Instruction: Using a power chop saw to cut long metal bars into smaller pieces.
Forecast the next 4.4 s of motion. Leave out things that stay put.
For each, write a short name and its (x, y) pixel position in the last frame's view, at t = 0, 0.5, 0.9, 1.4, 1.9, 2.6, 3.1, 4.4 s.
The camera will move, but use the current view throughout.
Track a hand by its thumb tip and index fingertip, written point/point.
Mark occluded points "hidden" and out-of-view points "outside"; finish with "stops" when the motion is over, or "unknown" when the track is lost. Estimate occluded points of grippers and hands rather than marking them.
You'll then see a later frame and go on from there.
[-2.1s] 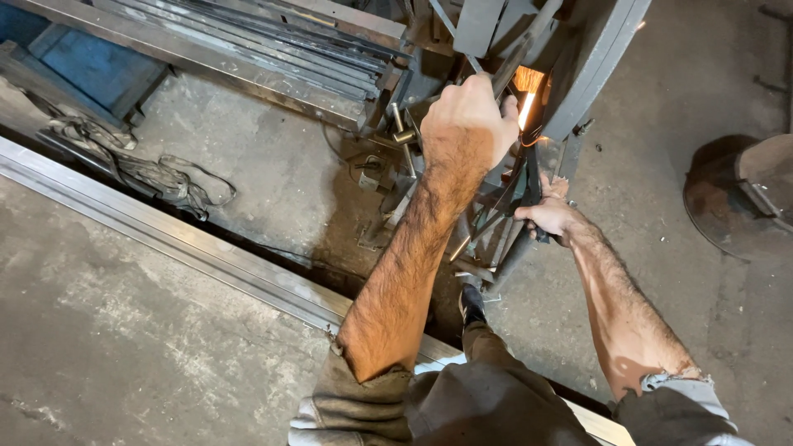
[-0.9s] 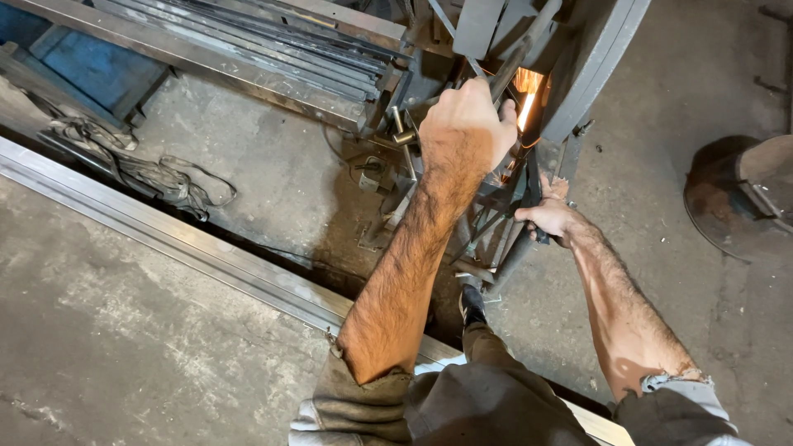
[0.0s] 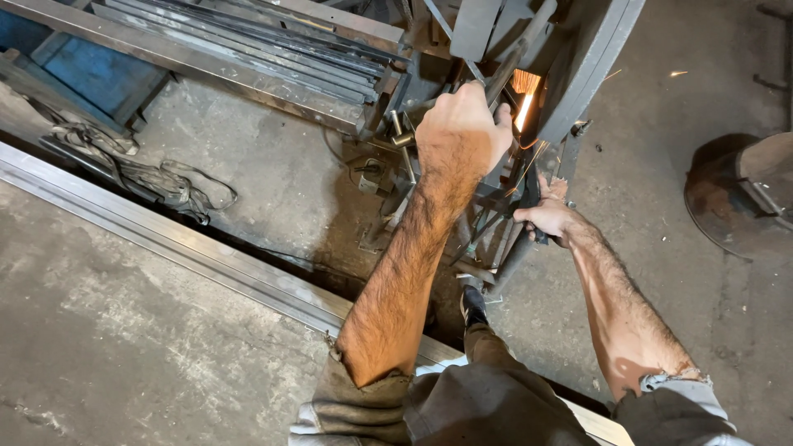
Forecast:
left hand: (506, 108)/(480, 109) (503, 110)/(477, 111) (491, 117)/(461, 115) (485, 119)/(455, 107) (484, 122)/(453, 110) (484, 124)/(454, 119) (480, 126)/(451, 123) (477, 129)/(450, 127)

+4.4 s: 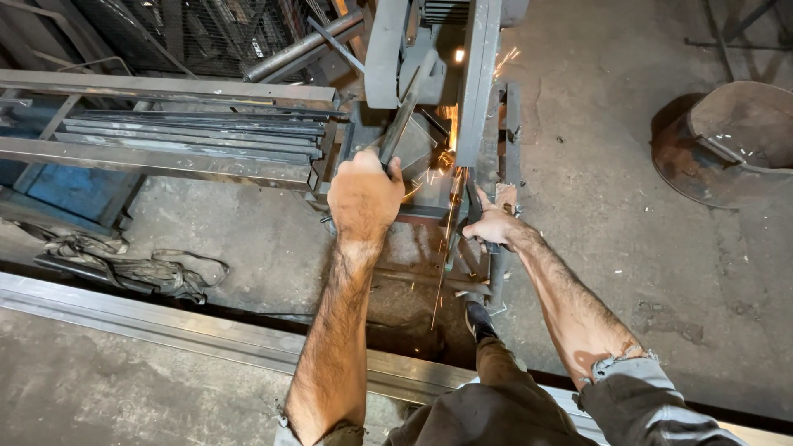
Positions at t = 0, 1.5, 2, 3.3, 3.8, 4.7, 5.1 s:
left hand: (397, 161)/(374, 164) (396, 164)/(372, 170) (396, 164)/(374, 169) (402, 164)/(380, 171) (402, 164)/(383, 175) stops

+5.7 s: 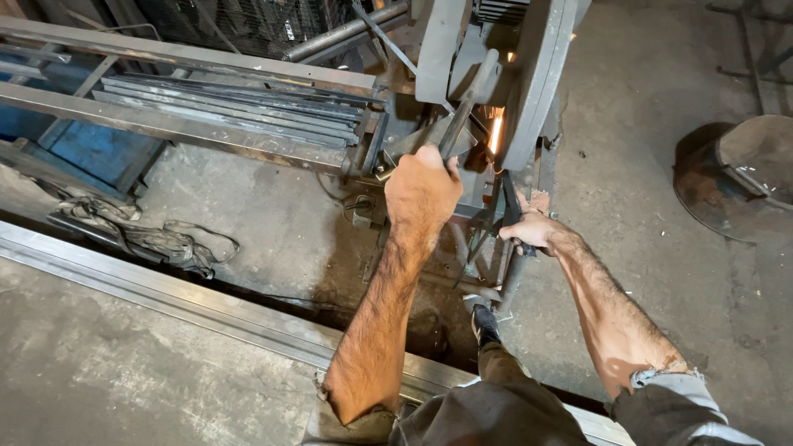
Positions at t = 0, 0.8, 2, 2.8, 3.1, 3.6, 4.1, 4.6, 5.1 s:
left hand: (455, 161)/(435, 169) (452, 163)/(433, 173) (468, 137)/(448, 142) (464, 135)/(447, 146) stops

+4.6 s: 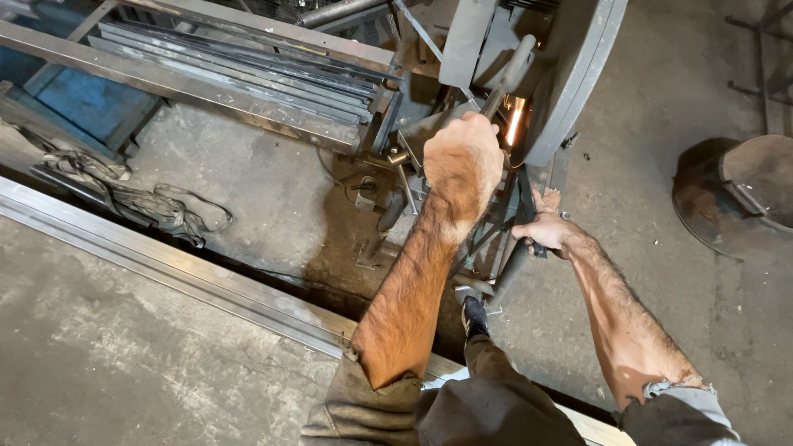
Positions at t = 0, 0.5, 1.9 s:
short dark metal bar: (528, 209) (528, 209) (546, 213)
right hand: (515, 236)/(533, 184) (515, 236)/(534, 185) (530, 221)/(534, 198)

